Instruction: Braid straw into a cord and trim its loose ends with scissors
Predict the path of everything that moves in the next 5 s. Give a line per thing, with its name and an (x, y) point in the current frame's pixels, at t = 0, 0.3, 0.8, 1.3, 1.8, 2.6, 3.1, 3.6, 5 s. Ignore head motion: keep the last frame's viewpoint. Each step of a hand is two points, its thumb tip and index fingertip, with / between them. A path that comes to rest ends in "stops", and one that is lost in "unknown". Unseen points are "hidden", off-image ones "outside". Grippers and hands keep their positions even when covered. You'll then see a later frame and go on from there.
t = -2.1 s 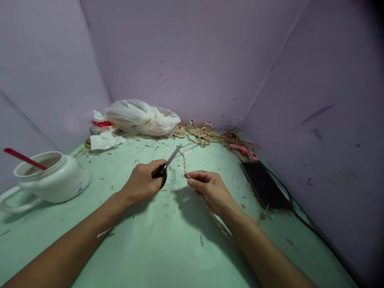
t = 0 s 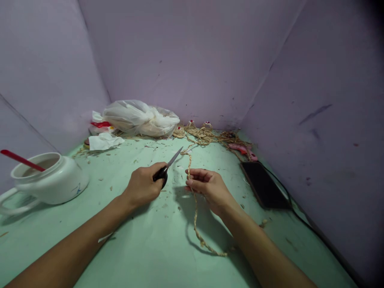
black-handled scissors: (166, 167) (175, 178) (173, 179) (166, 167) (176, 181) (176, 178) (171, 172) (175, 179) (167, 165)
left hand: (161, 180)/(169, 170) (165, 191)/(177, 174) (161, 189)/(176, 174) (170, 180)/(171, 171) (189, 198)/(182, 184) (165, 189)/(174, 174) (164, 184)/(171, 174) (166, 190)/(175, 176) (168, 178)/(168, 168)
right hand: (186, 181)/(188, 173) (187, 181)/(190, 172) (184, 183)/(188, 175) (186, 181)/(189, 172) (182, 181)/(184, 178) (190, 176)/(191, 172) (191, 176)/(195, 169) (191, 178)/(192, 173) (186, 179)/(187, 172)

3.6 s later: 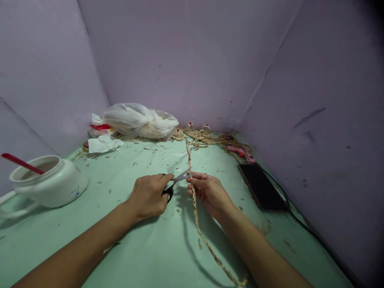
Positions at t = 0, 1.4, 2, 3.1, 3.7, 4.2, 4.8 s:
black-handled scissors: (174, 181) (165, 168) (174, 180) (172, 174) (159, 165) (166, 169) (174, 177)
braided straw cord: (193, 187) (189, 188) (188, 192) (191, 185) (172, 190) (187, 182) (188, 182)
left hand: (164, 193)/(174, 178) (166, 181)/(167, 171) (163, 193)/(173, 175) (167, 187)/(173, 174) (169, 173)/(161, 164) (166, 183)/(166, 171) (162, 187)/(173, 173)
right hand: (189, 181)/(190, 175) (185, 182)/(185, 175) (182, 184)/(183, 178) (186, 177)/(185, 174) (171, 193)/(170, 191) (184, 181)/(185, 174) (185, 184)/(182, 173)

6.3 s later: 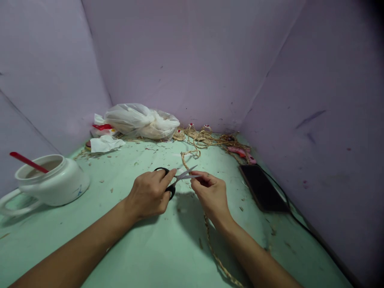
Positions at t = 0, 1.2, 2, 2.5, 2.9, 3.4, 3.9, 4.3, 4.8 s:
black-handled scissors: (177, 178) (176, 179) (167, 172) (179, 184) (176, 180) (177, 181) (176, 181) (175, 183) (169, 170)
braided straw cord: (193, 179) (190, 179) (176, 189) (180, 200) (189, 192) (190, 194) (190, 195) (191, 197) (187, 193)
left hand: (166, 189)/(175, 172) (164, 192)/(177, 176) (178, 183)/(171, 172) (186, 200)/(183, 186) (180, 195)/(178, 185) (166, 194)/(176, 174) (164, 192)/(175, 174) (161, 195)/(176, 177) (172, 185)/(174, 177)
right hand: (193, 181)/(189, 173) (192, 182)/(184, 176) (175, 190)/(180, 191) (181, 184)/(181, 175) (187, 179)/(188, 174) (184, 183)/(185, 176) (184, 184)/(183, 180) (183, 188)/(182, 184) (183, 183)/(186, 179)

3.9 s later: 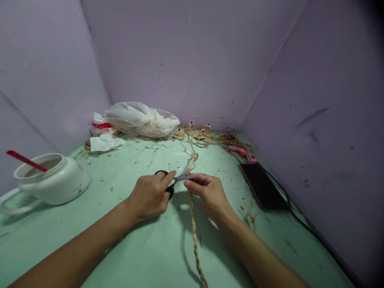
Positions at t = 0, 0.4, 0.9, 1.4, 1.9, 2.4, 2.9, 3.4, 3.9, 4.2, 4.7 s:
black-handled scissors: (176, 179) (175, 182) (169, 168) (176, 181) (170, 172) (175, 178) (173, 173) (170, 169) (170, 169) (171, 171) (171, 173)
braided straw cord: (190, 194) (191, 196) (187, 191) (181, 195) (184, 192) (189, 191) (193, 190) (197, 188) (196, 189) (192, 190) (188, 191)
left hand: (164, 191)/(175, 173) (161, 193)/(176, 176) (172, 183)/(174, 176) (187, 193)/(180, 183) (176, 186)/(174, 175) (164, 188)/(173, 171) (160, 182)/(170, 166) (157, 179)/(167, 163) (157, 179)/(167, 163) (158, 180)/(169, 165) (157, 182)/(170, 166)
right hand: (184, 183)/(183, 179) (183, 186)/(182, 182) (183, 181)/(186, 178) (180, 183)/(184, 178) (185, 180)/(190, 178) (188, 181)/(187, 173) (190, 179)/(189, 171) (192, 177)/(191, 169) (192, 177)/(192, 170) (188, 178)/(190, 173) (185, 179)/(187, 175)

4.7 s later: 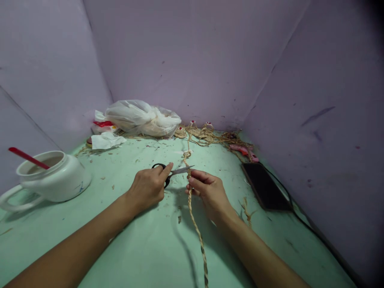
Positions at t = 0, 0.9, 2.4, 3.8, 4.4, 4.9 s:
black-handled scissors: (173, 172) (168, 165) (174, 176) (176, 178) (172, 167) (170, 165)
braided straw cord: (190, 190) (193, 190) (181, 194) (193, 194) (177, 195) (175, 191)
left hand: (159, 181)/(172, 165) (164, 178)/(170, 165) (185, 186)/(179, 173) (162, 188)/(176, 173) (182, 175)/(177, 167) (178, 175)/(174, 166)
right hand: (187, 178)/(189, 174) (190, 179)/(189, 169) (180, 184)/(181, 183) (186, 181)/(184, 178) (173, 191)/(179, 180) (172, 194)/(171, 195)

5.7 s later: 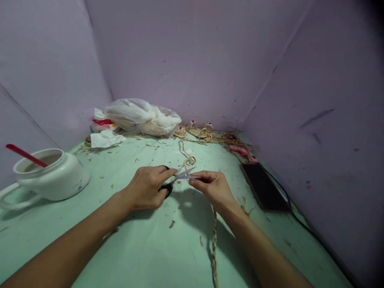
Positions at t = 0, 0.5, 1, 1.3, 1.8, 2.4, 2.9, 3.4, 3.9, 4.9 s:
black-handled scissors: (176, 177) (175, 179) (174, 179) (162, 161) (167, 166) (169, 172) (179, 181) (179, 182) (176, 172) (176, 177)
braided straw cord: (192, 179) (192, 179) (191, 179) (193, 182) (190, 188) (181, 193) (184, 193) (186, 191) (198, 176) (200, 175)
left hand: (164, 187)/(177, 172) (160, 187)/(176, 174) (161, 185)/(176, 178) (169, 173)/(166, 164) (177, 177)/(172, 170) (184, 183)/(175, 173) (190, 197)/(181, 183) (190, 196)/(183, 184) (174, 187)/(177, 175) (166, 187)/(174, 173)
right hand: (188, 182)/(187, 177) (188, 184)/(188, 181) (188, 183)/(189, 182) (188, 177)/(188, 177) (187, 182)/(183, 175) (179, 188)/(178, 180) (184, 180)/(182, 175) (187, 178)/(184, 175) (198, 177)/(197, 176) (204, 177)/(200, 177)

